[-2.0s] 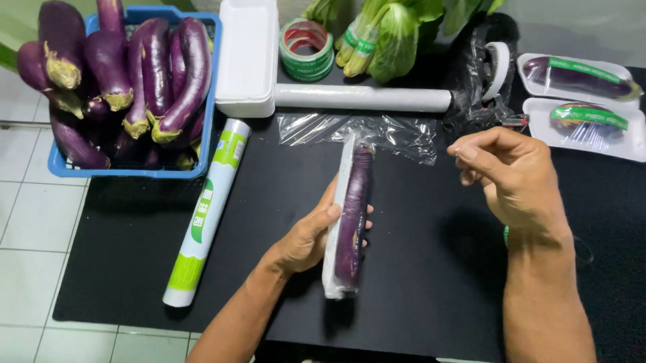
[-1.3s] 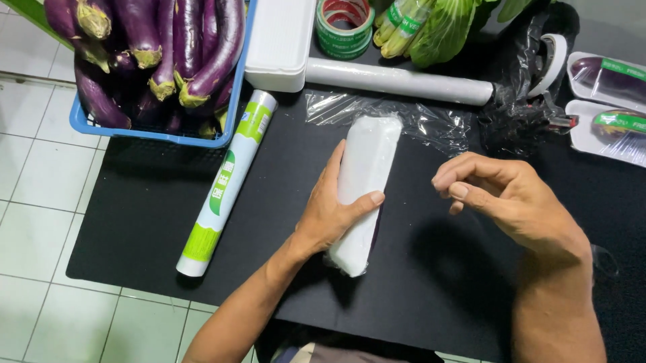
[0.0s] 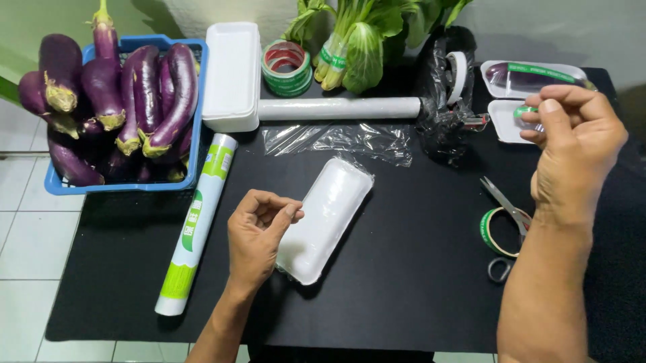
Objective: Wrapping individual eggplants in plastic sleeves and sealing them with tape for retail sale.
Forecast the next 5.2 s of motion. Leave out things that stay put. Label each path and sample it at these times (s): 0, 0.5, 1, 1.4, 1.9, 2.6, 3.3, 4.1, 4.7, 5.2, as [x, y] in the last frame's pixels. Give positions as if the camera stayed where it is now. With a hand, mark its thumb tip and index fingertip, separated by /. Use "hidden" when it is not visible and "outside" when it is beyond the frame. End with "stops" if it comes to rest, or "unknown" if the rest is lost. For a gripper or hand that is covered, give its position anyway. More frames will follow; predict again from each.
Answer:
plastic-wrapped eggplant on a white foam tray: [323, 220] [323, 220] [323, 220] [323, 220] [323, 220] [331, 215] [331, 215] [311, 200] [318, 209] [331, 242]
left hand: [294, 205]/[285, 206] [344, 312]/[369, 310] [372, 309]/[366, 311] [371, 305]/[367, 299] [372, 306]/[376, 302] [332, 276]/[305, 230] [304, 277]/[294, 233] [257, 220]/[264, 211] [294, 224]/[262, 177] [318, 259]/[305, 205]
right hand: [538, 102]/[538, 95] [472, 107]/[472, 118] [480, 134]/[481, 150] [473, 130]/[479, 152] [480, 132]/[483, 151] [356, 188]/[364, 179] [323, 269]/[329, 263] [309, 240]/[315, 238] [341, 189]/[347, 168] [318, 220]/[337, 213]

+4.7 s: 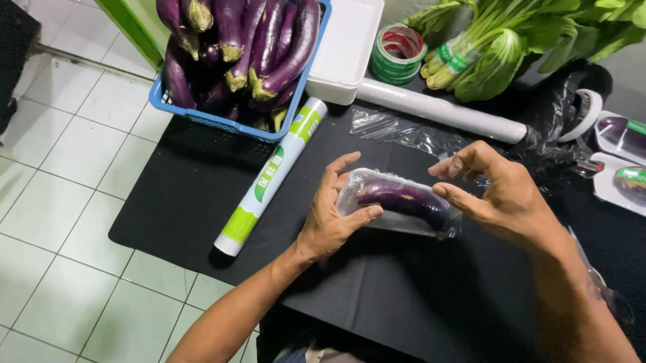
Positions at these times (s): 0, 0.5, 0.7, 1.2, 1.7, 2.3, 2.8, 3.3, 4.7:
plastic-wrapped eggplant on a white foam tray: [398, 204] [412, 240] [412, 242] [413, 250] [437, 264] [435, 269] [439, 269] stops
left hand: [381, 211]/[359, 156] [404, 252]/[404, 196] [404, 247]/[410, 210] [404, 237]/[408, 222] [388, 235]/[399, 234] [391, 242]/[399, 244] [392, 241]/[400, 242] [392, 241]/[400, 243] [390, 247]/[393, 236]
right hand: [435, 191]/[448, 173] [417, 215]/[442, 213] [421, 212]/[444, 204] [417, 219]/[438, 204] [445, 215]/[442, 213] [413, 250]/[427, 259] [438, 266]/[447, 271] [414, 246]/[442, 250] [416, 250]/[438, 253]

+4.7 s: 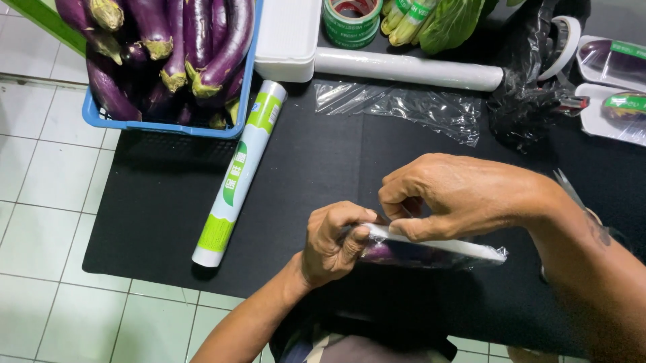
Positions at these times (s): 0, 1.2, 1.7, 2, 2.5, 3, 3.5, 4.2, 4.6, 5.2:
plastic-wrapped eggplant on a white foam tray: [424, 247] [419, 241] [419, 264] [415, 271] [413, 278] stops
left hand: [365, 233]/[369, 220] [393, 259]/[355, 194] [374, 254]/[370, 210] [362, 259]/[370, 237] [358, 231]/[364, 197] [395, 252]/[404, 217] [385, 253]/[381, 217] [367, 261]/[358, 224] [372, 246]/[354, 204] [367, 244]/[350, 218]
right hand: [395, 231]/[417, 230] [373, 225]/[391, 228] [412, 252]/[414, 257] [408, 253]/[431, 257] [421, 249]/[414, 252] [415, 267]/[408, 274] [405, 261]/[414, 260] [409, 240]/[400, 220] [394, 266]/[378, 229] [388, 239]/[393, 239]

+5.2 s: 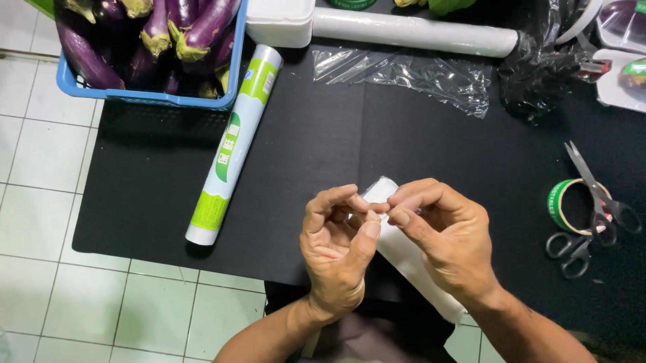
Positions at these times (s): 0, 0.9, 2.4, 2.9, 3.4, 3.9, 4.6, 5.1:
plastic-wrapped eggplant on a white foam tray: [414, 250] [414, 223] [433, 229] [435, 225] [431, 226] [431, 225] [437, 221] [442, 229]
left hand: [372, 220]/[354, 193] [362, 216]/[364, 221] [367, 216]/[363, 226] [374, 216]/[368, 219] [375, 218]/[368, 220] [381, 231]/[387, 203] [381, 223]/[389, 206] [382, 223]/[403, 218]
right hand: [393, 214]/[399, 215] [407, 253]/[431, 211] [383, 235]/[395, 220] [399, 229]/[408, 208] [385, 231]/[394, 229] [388, 222]/[398, 224] [399, 213]/[400, 219] [435, 203]/[440, 194]

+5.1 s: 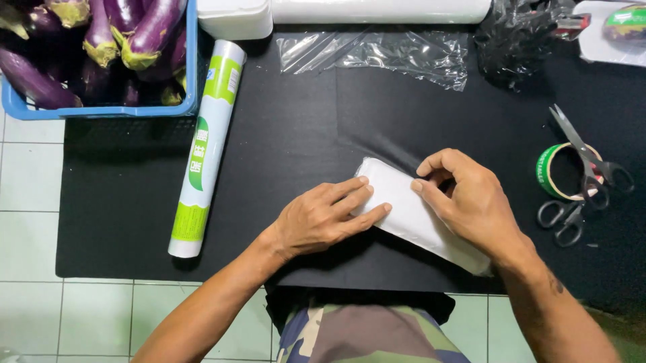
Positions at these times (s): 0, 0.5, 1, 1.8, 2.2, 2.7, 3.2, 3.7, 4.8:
plastic-wrapped eggplant on a white foam tray: [426, 215] [444, 207] [384, 135] [407, 187] [398, 192] [413, 198] [418, 211] [402, 203] [406, 206]
left hand: [364, 215]/[386, 207] [382, 204]/[384, 178] [291, 121]/[317, 147] [381, 169]/[436, 195] [377, 174]/[416, 195] [378, 166]/[440, 217] [402, 200]/[445, 218] [397, 188]/[437, 204] [383, 176]/[460, 202]
right hand: [419, 187]/[423, 178] [481, 245]/[473, 201] [460, 90]/[436, 103] [420, 116]/[427, 120] [410, 126]/[422, 133] [424, 127]/[440, 132] [428, 125]/[442, 146] [409, 135]/[415, 144] [434, 123]/[397, 144]

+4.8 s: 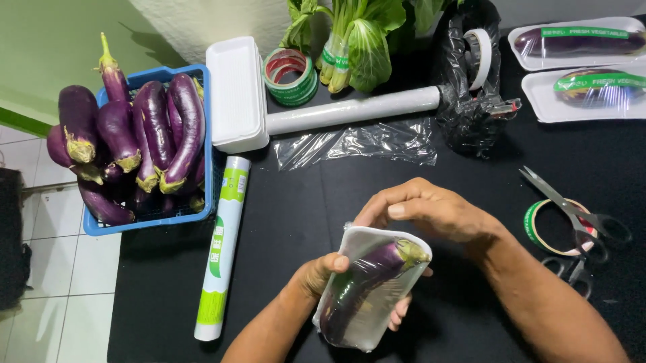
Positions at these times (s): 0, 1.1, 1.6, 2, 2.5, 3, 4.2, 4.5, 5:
plastic-wrapped eggplant on a white foam tray: [371, 286] [363, 249] [394, 271] [396, 274] [394, 267] [402, 267] [370, 281] [360, 274] [351, 242]
left hand: [346, 263]/[428, 275] [340, 206]/[344, 186] [356, 269]/[367, 265] [358, 271]/[368, 268] [356, 269]/[366, 262] [366, 269]/[378, 265] [331, 292]/[347, 292] [312, 303]/[332, 307] [285, 264]/[302, 255]
right hand: [381, 216]/[360, 233] [416, 187]/[374, 201] [513, 209]/[485, 184] [500, 91]/[498, 104] [498, 122]/[498, 129] [490, 162]/[495, 171] [391, 206]/[394, 205] [387, 219]/[387, 217] [459, 182]/[458, 171]

